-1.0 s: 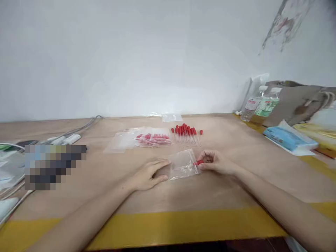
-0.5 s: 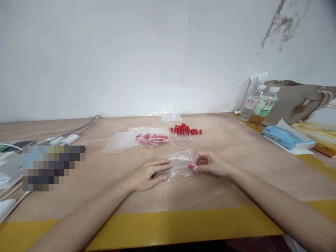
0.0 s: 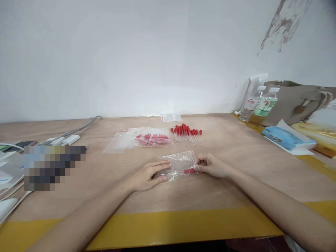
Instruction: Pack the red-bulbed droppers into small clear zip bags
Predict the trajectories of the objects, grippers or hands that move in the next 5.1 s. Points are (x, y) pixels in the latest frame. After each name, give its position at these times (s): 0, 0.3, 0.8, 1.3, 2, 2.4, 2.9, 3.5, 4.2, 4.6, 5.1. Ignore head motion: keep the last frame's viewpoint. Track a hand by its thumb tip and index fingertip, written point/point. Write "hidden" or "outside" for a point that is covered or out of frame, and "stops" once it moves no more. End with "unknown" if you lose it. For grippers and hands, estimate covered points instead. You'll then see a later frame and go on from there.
red-bulbed dropper: (201, 136) (201, 136) (200, 135) (199, 142) (198, 157) (185, 166) (180, 168) stops
red-bulbed dropper: hidden hidden hidden hidden hidden hidden (198, 136) (198, 135) (203, 150) (187, 162) (179, 165)
left hand: (166, 178)/(173, 165) (165, 178)/(174, 170) (165, 179)/(175, 172) (165, 178)/(174, 170) (165, 177)/(173, 163) (165, 176)/(172, 161) (165, 176)/(172, 164) unknown
right hand: (193, 168)/(194, 172) (196, 161)/(198, 166) (197, 133)/(201, 134) unknown

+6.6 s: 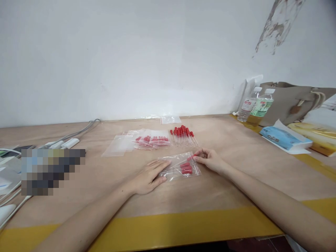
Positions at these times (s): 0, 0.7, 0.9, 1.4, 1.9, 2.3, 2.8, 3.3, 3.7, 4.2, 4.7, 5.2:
small clear zip bag: (180, 166) (180, 166) (181, 167) (180, 167) (180, 166) (180, 166) (180, 166) (180, 167) (181, 166) (182, 164) (155, 162) (137, 132)
red-bulbed dropper: (186, 161) (179, 164) (179, 164) (179, 164) (179, 164) hidden hidden hidden hidden hidden hidden hidden
red-bulbed dropper: (193, 138) (193, 138) (193, 137) (205, 146) (193, 155) (187, 159) (183, 160) (179, 162) (178, 161) (181, 159) hidden hidden
right hand: (193, 157)/(196, 156) (195, 136)/(197, 137) (191, 135)/(195, 137) (203, 140)/(207, 135) (197, 150)/(201, 149) (191, 157)/(194, 156) (191, 159)/(189, 156) (186, 157)/(186, 158) (189, 156)/(189, 159) (189, 154)/(188, 157) (163, 160)/(163, 159) (191, 157)/(190, 156)

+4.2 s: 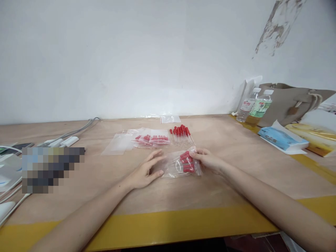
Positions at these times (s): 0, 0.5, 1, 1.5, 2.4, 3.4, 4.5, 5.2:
small clear zip bag: (182, 163) (155, 161) (137, 131) (146, 138) stops
small clear zip bag: hidden hidden hidden (124, 141) (170, 163) (179, 168) (178, 167) (182, 166)
red-bulbed dropper: hidden hidden hidden (191, 137) (191, 137) (202, 144) (191, 165) (187, 168)
left hand: (162, 171)/(166, 158) (151, 153)/(151, 147) (135, 126)/(129, 116) (128, 138)/(123, 135) (165, 172)/(172, 161) (168, 180)/(178, 173) (171, 180)/(178, 165) (169, 180)/(175, 166)
right hand: (188, 153)/(187, 156) (163, 159)/(163, 158) (190, 156)/(189, 156) (190, 159)/(188, 157) (192, 135)/(194, 136) (198, 144)/(199, 137) (197, 168)/(199, 163) (196, 169)/(194, 169)

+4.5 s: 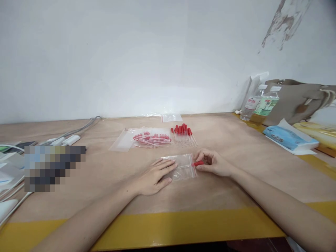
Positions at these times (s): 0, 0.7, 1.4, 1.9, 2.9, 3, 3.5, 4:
small clear zip bag: (178, 167) (183, 166) (185, 167) stops
red-bulbed dropper: (192, 165) (188, 168) (186, 173) stops
red-bulbed dropper: hidden hidden (191, 137) (198, 133) (191, 165) (190, 166) (186, 170) (186, 170)
left hand: (171, 180)/(179, 165) (169, 180)/(176, 166) (169, 180)/(178, 173) (169, 180)/(178, 173) (169, 180)/(177, 165) (170, 180)/(178, 165) (169, 180)/(178, 170) (169, 179)/(178, 170)
right hand: (199, 168)/(200, 163) (197, 169)/(195, 169) (194, 138)/(196, 136) (194, 135)/(196, 132) (201, 165)/(199, 163) (198, 166)/(195, 164) (200, 153)/(201, 156) (192, 135)/(195, 135)

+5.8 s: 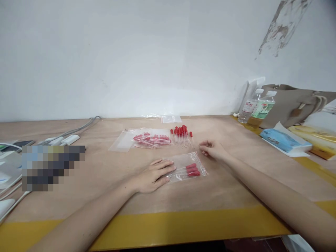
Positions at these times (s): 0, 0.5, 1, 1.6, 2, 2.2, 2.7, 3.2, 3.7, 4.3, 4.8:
red-bulbed dropper: (192, 139) (196, 139) (205, 149) (192, 160) (192, 161) (187, 163) (183, 165) (183, 165) (183, 165) (183, 165) hidden
red-bulbed dropper: hidden hidden hidden hidden hidden hidden (190, 138) (191, 138) (203, 142) (196, 156) (189, 158)
right hand: (198, 148)/(200, 145) (194, 139)/(196, 135) (204, 147)/(208, 141) (195, 160)/(198, 158) (196, 161)/(200, 157) (193, 160)/(195, 160) (196, 158)/(194, 157) (189, 137)/(192, 135) (200, 140)/(205, 131) (201, 156)/(202, 154) (195, 158)/(188, 157)

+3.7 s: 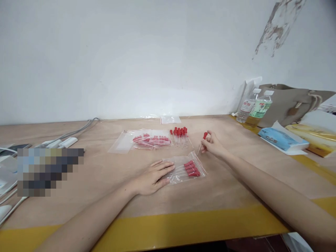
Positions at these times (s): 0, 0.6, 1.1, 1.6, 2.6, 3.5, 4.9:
small clear zip bag: (185, 168) (185, 168) (184, 167) (183, 166) (184, 167) (184, 167) (192, 158)
red-bulbed dropper: (203, 142) (196, 156) (189, 159) (186, 160) (187, 160) (183, 162) (189, 151)
right hand: (200, 140)/(205, 131) (201, 156)/(202, 154) (195, 158)/(189, 157) (191, 156)/(191, 157) (191, 158)/(193, 156) (190, 157)/(190, 158) (201, 147)/(198, 149)

